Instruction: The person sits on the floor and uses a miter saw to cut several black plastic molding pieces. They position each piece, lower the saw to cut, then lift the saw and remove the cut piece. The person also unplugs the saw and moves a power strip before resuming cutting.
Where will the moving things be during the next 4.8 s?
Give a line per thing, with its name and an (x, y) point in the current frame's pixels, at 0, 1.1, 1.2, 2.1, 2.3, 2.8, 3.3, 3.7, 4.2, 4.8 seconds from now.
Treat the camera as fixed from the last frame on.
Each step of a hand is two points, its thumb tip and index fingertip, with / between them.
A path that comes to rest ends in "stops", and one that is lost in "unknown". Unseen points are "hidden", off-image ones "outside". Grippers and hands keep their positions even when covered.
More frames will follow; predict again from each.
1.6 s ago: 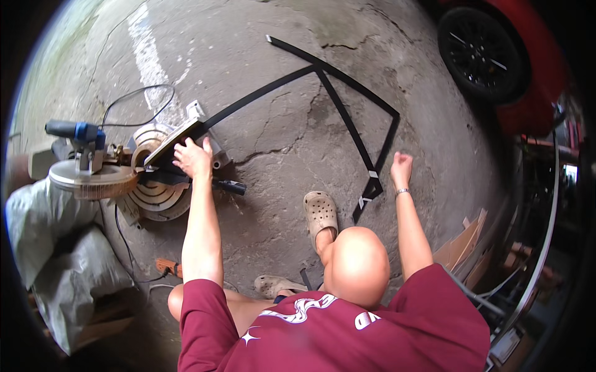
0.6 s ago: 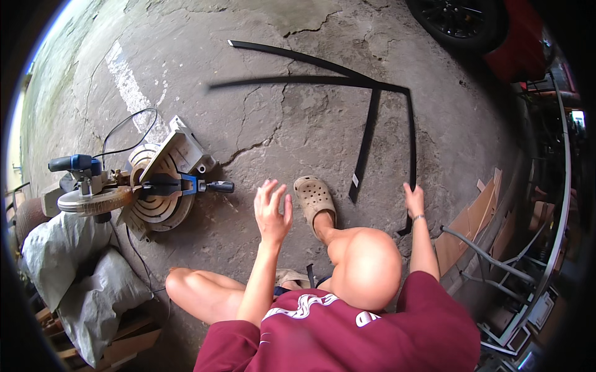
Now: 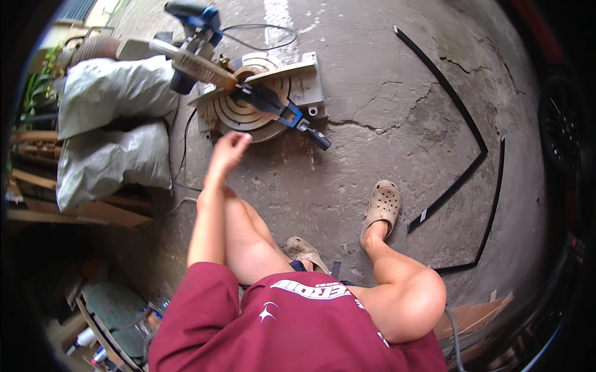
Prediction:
blue and silver miter saw: (237, 84) (256, 85) (266, 72) (266, 77) (246, 86) (248, 82) (248, 82) (248, 82) (248, 82) (285, 79)
left hand: (249, 136)/(246, 137) (207, 165)/(207, 171) (205, 155)/(206, 161) (228, 130)/(234, 135) (224, 133)/(230, 137) (225, 134)/(231, 137) (225, 130)/(232, 133) stops
right hand: (426, 255)/(421, 258) (319, 66)/(326, 72) (322, 45)/(327, 56) (329, 40)/(338, 40) (303, 74)/(301, 68) (299, 88)/(306, 89) (367, 92)/(366, 80) (294, 127)/(300, 120) (286, 112)/(293, 112) (368, 88)/(364, 77)

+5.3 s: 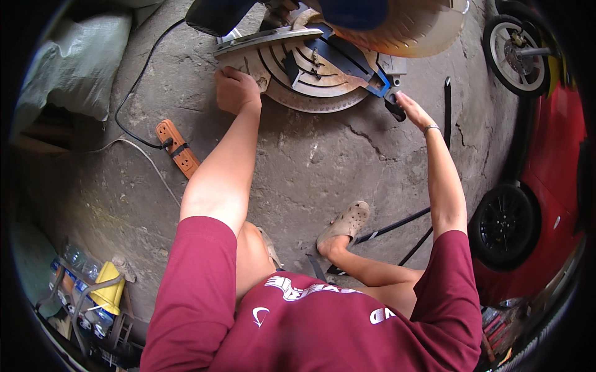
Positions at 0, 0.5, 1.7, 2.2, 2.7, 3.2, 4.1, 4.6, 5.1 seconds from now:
blue and silver miter saw: (326, 45) (323, 40) (318, 44) (360, 64) stops
black L-shaped molding: (426, 211) (426, 211) (426, 211) (426, 211) (433, 198) (437, 200) (471, 217) (472, 209) (475, 158)
small black molding offcut: (291, 65) (291, 65) (291, 65) (291, 65) (291, 65) (291, 65) (291, 65) (302, 70) (255, 109)
left hand: (227, 69)/(227, 74) (223, 73)/(220, 75) (222, 72)/(221, 75) (223, 58)/(225, 74) (225, 77)/(237, 78) (311, 157)/(285, 141) (271, 105)/(264, 96) (306, 81)/(309, 64) (303, 116)/(296, 111)
right hand: (398, 93)/(394, 95) (335, 134)/(341, 129) (244, 135)/(258, 126) (365, 186)/(372, 172) (378, 210)/(384, 221) (393, 218)/(394, 223) (414, 273)/(415, 273) (417, 268)/(419, 267) (431, 236)/(433, 234)

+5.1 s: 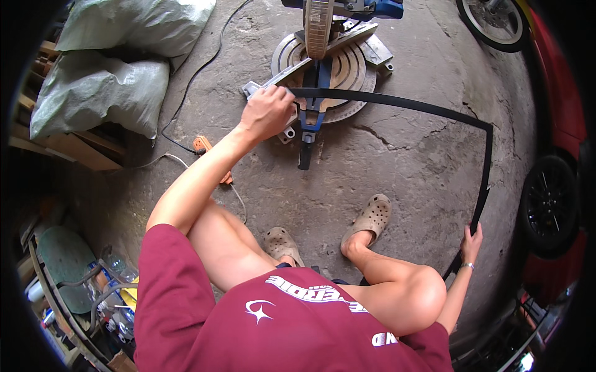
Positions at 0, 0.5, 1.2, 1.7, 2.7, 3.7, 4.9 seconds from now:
black L-shaped molding: (490, 127) (459, 72) (429, 62) (449, 61) (246, 146) (236, 189) (223, 154)
small black molding offcut: (267, 111) (233, 154) stops
left hand: (290, 108)/(284, 105) (286, 152)/(278, 138) (337, 125)/(329, 102) (396, 157)/(389, 160) (305, 183)/(290, 173) (289, 88)/(302, 78) (295, 88)/(299, 84)
right hand: (467, 226)/(469, 224) (474, 169)/(475, 166) (479, 158)/(477, 151) (525, 177)/(537, 171) (321, 268)/(326, 258) (346, 275)/(352, 265) outside

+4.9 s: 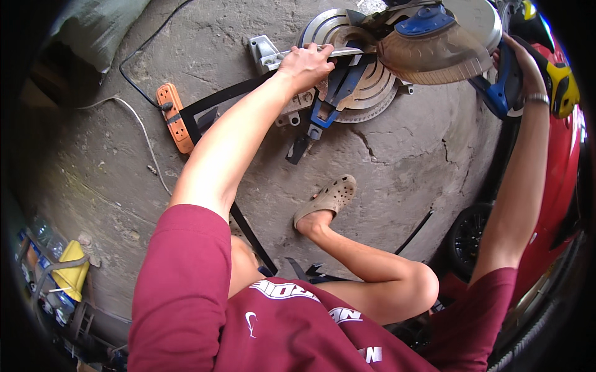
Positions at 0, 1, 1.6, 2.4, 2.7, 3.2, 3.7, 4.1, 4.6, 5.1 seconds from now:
blue and silver miter saw: (372, 60) (350, 59) (349, 61) (349, 62) (352, 62) (358, 62) (351, 62) stops
left hand: (316, 68)/(321, 66) (329, 68)/(324, 62) (327, 67)/(324, 64) stops
right hand: (500, 32)/(494, 42) (463, 114)/(468, 110) (459, 116)/(466, 112) (473, 124)/(465, 113) (485, 133)/(470, 108) (495, 125)/(480, 102) (479, 138)/(467, 114) (476, 140)/(465, 116) (471, 141)/(461, 117) (463, 143)/(454, 121)

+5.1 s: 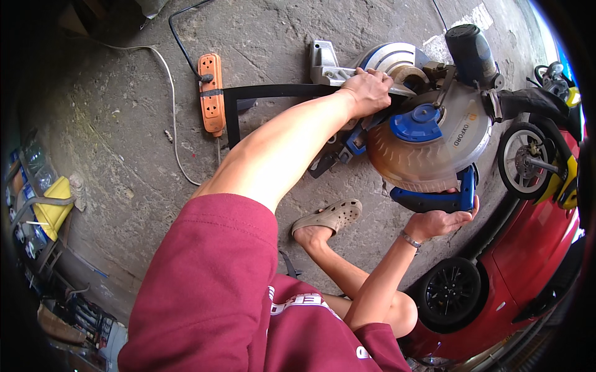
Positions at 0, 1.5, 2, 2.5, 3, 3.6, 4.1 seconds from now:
blue and silver miter saw: (405, 106) (429, 106) stops
black L-shaped molding: (229, 94) (235, 145) (233, 123) (223, 159) (246, 241) (298, 302) (413, 321)
left hand: (378, 95)/(377, 93) (371, 97)/(377, 90) (365, 87)/(374, 79) (346, 137)/(379, 122) (317, 203)/(316, 199) (270, 263)/(260, 261) (287, 245)/(273, 238)
right hand: (476, 219)/(475, 195) (338, 266)/(340, 265) (235, 237)/(250, 219) (248, 250)/(259, 239) (283, 289)/(292, 285) (317, 297)/(320, 296) (407, 293)/(413, 284)

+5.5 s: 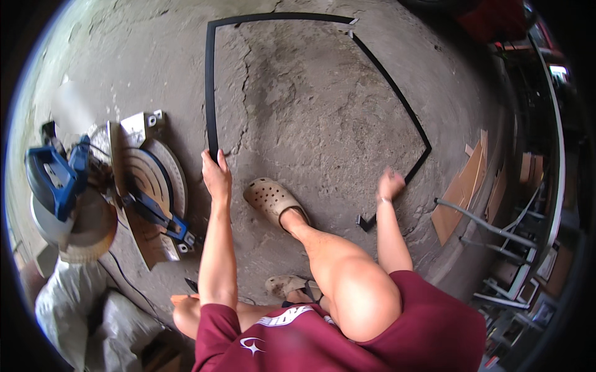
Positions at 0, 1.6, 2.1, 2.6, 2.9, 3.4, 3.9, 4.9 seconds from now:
black L-shaped molding with short stub: (429, 149) hidden hidden (70, 340) (125, 353) (187, 308) (186, 312) (217, 305)
black L-shaped molding: (211, 24) (176, 59) stops

